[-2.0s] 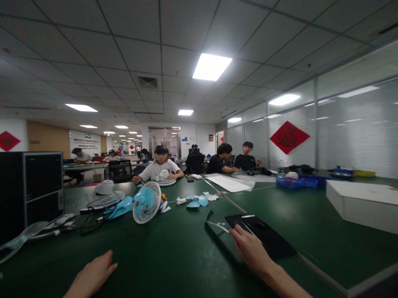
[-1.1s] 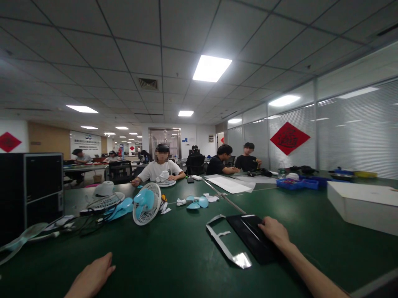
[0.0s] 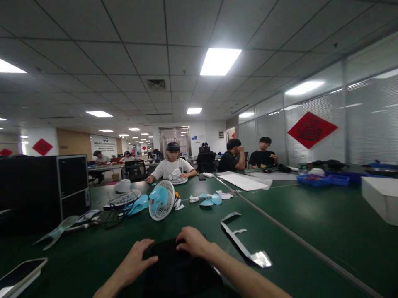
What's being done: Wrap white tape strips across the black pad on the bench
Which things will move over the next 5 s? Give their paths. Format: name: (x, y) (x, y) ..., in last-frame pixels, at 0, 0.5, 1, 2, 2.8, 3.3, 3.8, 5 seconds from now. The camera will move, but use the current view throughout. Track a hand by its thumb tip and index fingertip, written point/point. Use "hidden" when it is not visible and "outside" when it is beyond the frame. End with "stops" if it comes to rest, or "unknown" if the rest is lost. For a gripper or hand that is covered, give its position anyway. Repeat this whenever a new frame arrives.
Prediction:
white E-shaped tape strip: (239, 243) (239, 243) (239, 243) (227, 218) (183, 260) (183, 267) stops
left hand: (156, 256)/(155, 241) (160, 260)/(159, 243) (162, 262)/(159, 242) (156, 236)/(157, 227) (165, 257)/(161, 266) (166, 266)/(160, 273) (163, 266)/(160, 273) (170, 269)/(181, 277)
right hand: (178, 249)/(176, 244) (179, 248)/(179, 242) (232, 249)/(229, 238) (249, 226)/(245, 228) (211, 251)/(208, 253) (211, 258)/(206, 260) (211, 258)/(207, 260) (188, 285)/(180, 280)

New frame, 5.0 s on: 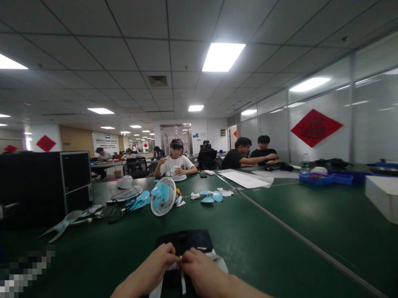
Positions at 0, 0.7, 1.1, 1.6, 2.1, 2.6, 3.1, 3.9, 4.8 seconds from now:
black flat pad: (185, 258) (185, 258) (185, 258) (185, 258) (186, 256) (185, 257) (185, 258) (215, 235) (277, 236)
white E-shaped tape strip: (183, 262) (181, 263) (180, 262) (187, 261) (188, 259) (185, 259) (184, 259) (212, 227) (268, 227)
left hand: (171, 262)/(182, 269) (173, 263)/(181, 270) (169, 265)/(179, 268) (164, 263)/(155, 256) (166, 261)/(157, 256) (164, 257)/(155, 255) (148, 245)/(145, 249) (130, 246)/(129, 252) (131, 246)/(129, 252)
right hand: (188, 277)/(181, 273) (189, 288)/(181, 283) (202, 260)/(194, 264) (216, 258)/(209, 257) (218, 255)/(211, 254) (210, 245)/(206, 244) (187, 240)/(182, 234) (218, 217)/(217, 217) (282, 222)/(283, 225)

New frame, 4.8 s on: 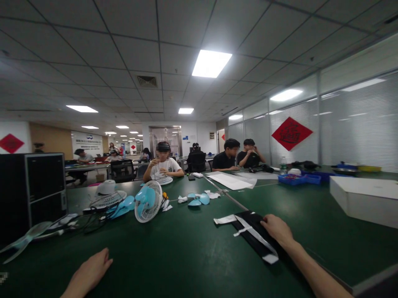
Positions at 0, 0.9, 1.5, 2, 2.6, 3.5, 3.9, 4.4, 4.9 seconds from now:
black flat pad: (258, 235) (260, 233) (260, 233) (260, 233) (259, 233) (205, 244) (176, 260) (170, 263) (172, 260)
white E-shaped tape strip: (248, 228) (251, 230) (236, 208) (223, 234) stops
left hand: (109, 259)/(107, 265) (110, 260)/(109, 264) (112, 259)/(110, 261) (111, 259)/(110, 263) (111, 258)/(110, 262) (111, 258)/(110, 263) (124, 252)/(124, 254) (151, 261)/(149, 242) (152, 262)/(150, 241)
right hand: (263, 221)/(264, 224) (268, 240)/(269, 241) (250, 222)/(246, 219) (237, 247)/(232, 249) (264, 222)/(265, 224) (207, 221)/(205, 221) (177, 242)/(176, 239) (172, 245)/(170, 242) (215, 238)/(212, 228)

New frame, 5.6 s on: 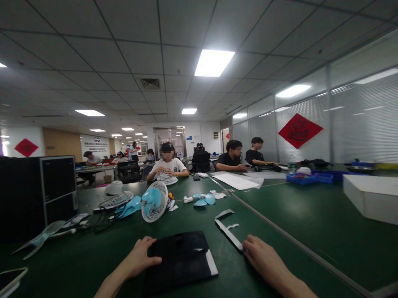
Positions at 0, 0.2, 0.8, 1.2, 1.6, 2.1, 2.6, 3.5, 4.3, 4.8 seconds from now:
white E-shaped tape strip: (231, 236) (230, 236) (228, 206) (181, 220) (178, 240) (180, 262) (180, 264) stops
left hand: (160, 260)/(157, 241) (160, 259)/(157, 240) (159, 242)/(156, 232) (144, 222)/(153, 225) (159, 235)/(157, 246) (166, 262)/(157, 270) (162, 265)/(158, 272) (158, 267)/(155, 271) (165, 266)/(176, 273) (164, 267)/(176, 274)
right hand: (248, 251)/(245, 254) (248, 248)/(245, 253) (252, 217)/(250, 216) (211, 222)/(210, 224) (207, 235)/(205, 237) (212, 253)/(209, 254) (210, 253)/(207, 254) (209, 255)/(206, 254) (184, 275)/(174, 276) outside/(176, 285)

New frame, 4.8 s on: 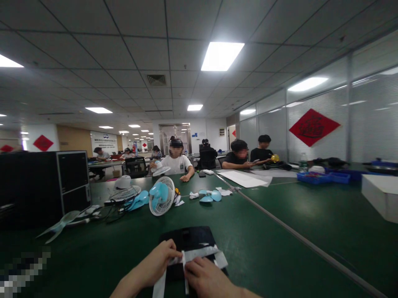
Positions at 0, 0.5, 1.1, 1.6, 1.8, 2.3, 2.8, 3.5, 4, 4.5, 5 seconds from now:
black flat pad: (188, 256) (188, 256) (188, 256) (188, 256) (187, 254) (186, 254) (185, 254) (257, 228) (280, 236) stops
white E-shaped tape strip: (185, 257) (185, 256) (186, 256) (185, 257) (185, 256) (185, 256) (185, 256) (250, 220) (270, 230) (270, 231) (268, 228)
left hand: (172, 259)/(184, 266) (172, 259)/(183, 264) (162, 264)/(172, 262) (164, 262)/(164, 258) (165, 261)/(157, 252) (154, 250)/(152, 251) (130, 244)/(128, 247) (131, 245)/(129, 248) (131, 245)/(128, 249) (132, 245)/(130, 247) (132, 245)/(131, 246)

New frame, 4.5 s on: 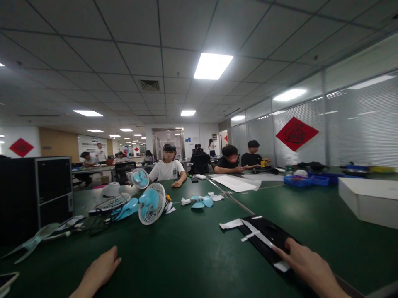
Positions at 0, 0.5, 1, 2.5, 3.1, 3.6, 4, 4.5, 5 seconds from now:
black flat pad: (269, 239) (269, 239) (269, 239) (228, 236) (179, 268) (177, 267) stops
white E-shaped tape strip: (258, 234) (256, 231) (235, 208) hidden (228, 238) (228, 238) (228, 238) (233, 237) (220, 206)
left hand: (118, 258)/(116, 260) (117, 258)/(116, 260) (120, 260)/(117, 260) (119, 258)/(118, 260) (130, 253)/(129, 256) (161, 264)/(157, 245) (161, 262)/(158, 245) (162, 262)/(158, 244) (156, 242)/(155, 230)
right hand: (276, 244)/(286, 253) (275, 239)/(275, 244) (245, 220)/(241, 221) (230, 215)/(228, 215) (177, 249)/(176, 245) (190, 243)/(185, 231) (237, 254)/(235, 242) (249, 245)/(246, 249) (243, 221)/(239, 220)

